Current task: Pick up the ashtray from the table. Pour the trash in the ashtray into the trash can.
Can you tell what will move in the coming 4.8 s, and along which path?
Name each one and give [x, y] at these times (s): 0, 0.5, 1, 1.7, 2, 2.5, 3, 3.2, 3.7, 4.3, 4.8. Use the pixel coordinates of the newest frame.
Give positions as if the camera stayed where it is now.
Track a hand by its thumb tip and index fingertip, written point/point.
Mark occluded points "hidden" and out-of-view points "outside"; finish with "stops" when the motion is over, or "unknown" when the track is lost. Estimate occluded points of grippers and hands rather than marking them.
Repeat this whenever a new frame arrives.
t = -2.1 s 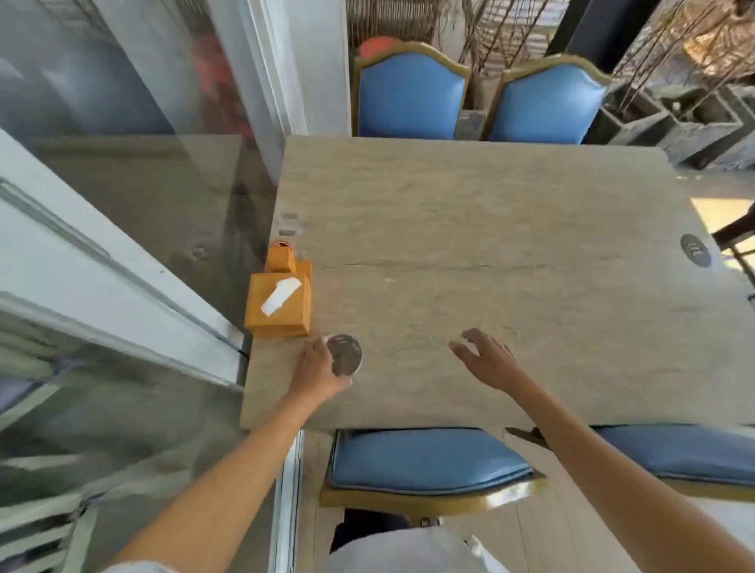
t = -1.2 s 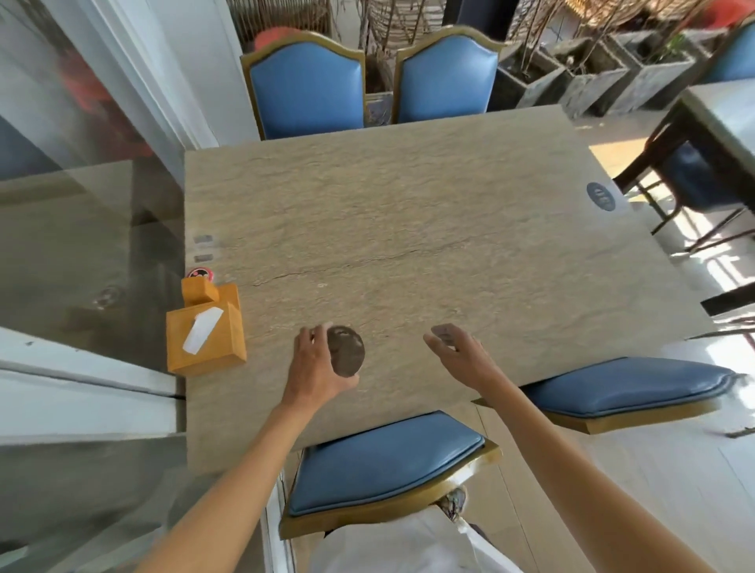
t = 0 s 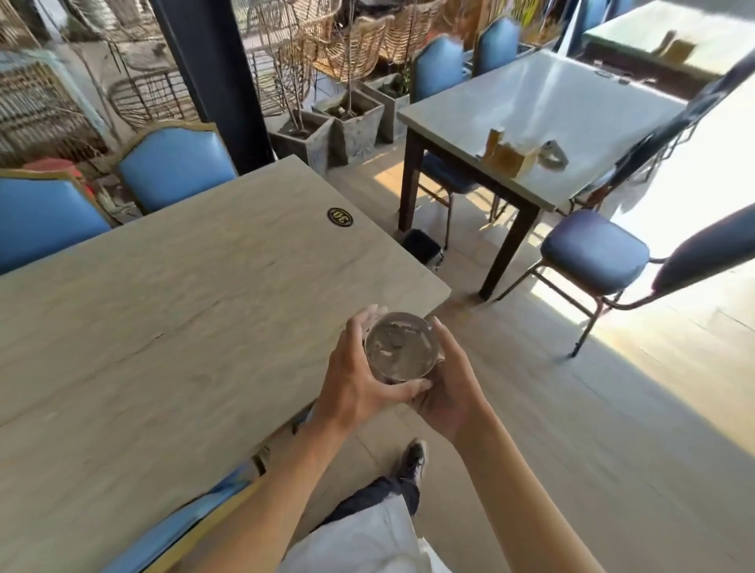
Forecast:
round metal ashtray: [401, 347] [493, 268] [532, 223] [500, 171] [476, 168] [441, 181] [422, 223] [422, 240] [412, 250] [406, 257] [407, 257]
left hand: [428, 383]/[374, 306] [511, 295]/[462, 241] [483, 264]/[459, 239] [463, 221]/[447, 221] [445, 220]/[432, 226] [412, 230]/[406, 240] [401, 260]/[393, 269] [397, 264]/[390, 273] stops
right hand: [430, 321]/[389, 336] [512, 252]/[477, 260] [545, 203]/[516, 219] [503, 156]/[487, 171] [477, 155]/[465, 171] [441, 170]/[432, 185] [419, 215]/[413, 226] [418, 230]/[415, 247] [405, 247]/[407, 253] [396, 252]/[404, 259] [397, 258]/[405, 255]

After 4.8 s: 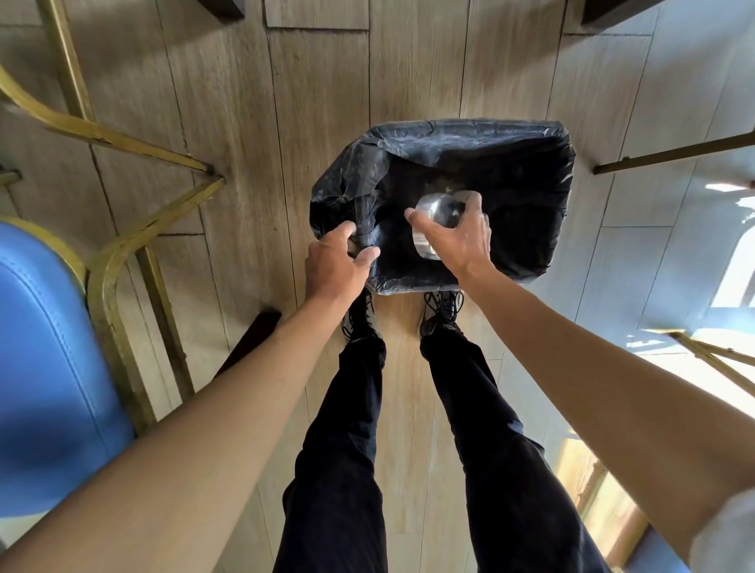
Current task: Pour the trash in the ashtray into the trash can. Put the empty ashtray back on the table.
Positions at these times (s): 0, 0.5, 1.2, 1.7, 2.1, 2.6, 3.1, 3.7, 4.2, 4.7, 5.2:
round metal ashtray: [442, 223] [441, 208] [447, 221] [493, 205] [499, 222] [576, 325] hidden hidden hidden hidden hidden
left hand: [375, 245]/[352, 224] [375, 245]/[352, 226] [371, 247]/[348, 235] [373, 246]/[351, 235] [375, 245]/[347, 228] [389, 358]/[367, 332] unknown
right hand: [412, 207]/[452, 197] [408, 221]/[452, 183] [411, 234]/[462, 197] [517, 170]/[482, 188] [535, 199]/[478, 211] [655, 297]/[551, 294] unknown

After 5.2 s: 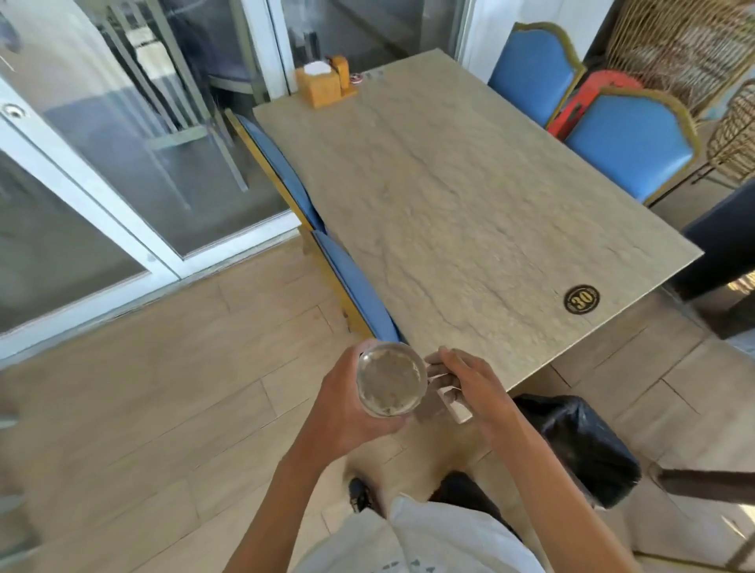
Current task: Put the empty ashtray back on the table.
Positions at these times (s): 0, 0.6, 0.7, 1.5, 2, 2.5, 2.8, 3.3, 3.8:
round metal ashtray: [390, 379] [327, 273] [326, 253] [352, 166] [362, 165] [388, 181] [410, 178] [441, 168] [448, 165]
left hand: [412, 421]/[384, 344] [343, 307]/[327, 247] [338, 284]/[327, 229] [345, 185]/[362, 153] [353, 176]/[373, 156] [381, 193]/[395, 173] [403, 189]/[414, 170] [434, 181]/[441, 158] [440, 178]/[444, 155]
right hand: [441, 350]/[425, 366] [392, 269]/[380, 277] [387, 253]/[376, 259] [392, 201]/[386, 207] [394, 209]/[413, 218] [405, 212]/[430, 222] [405, 209]/[432, 221] [402, 216]/[433, 223] [403, 216]/[433, 223]

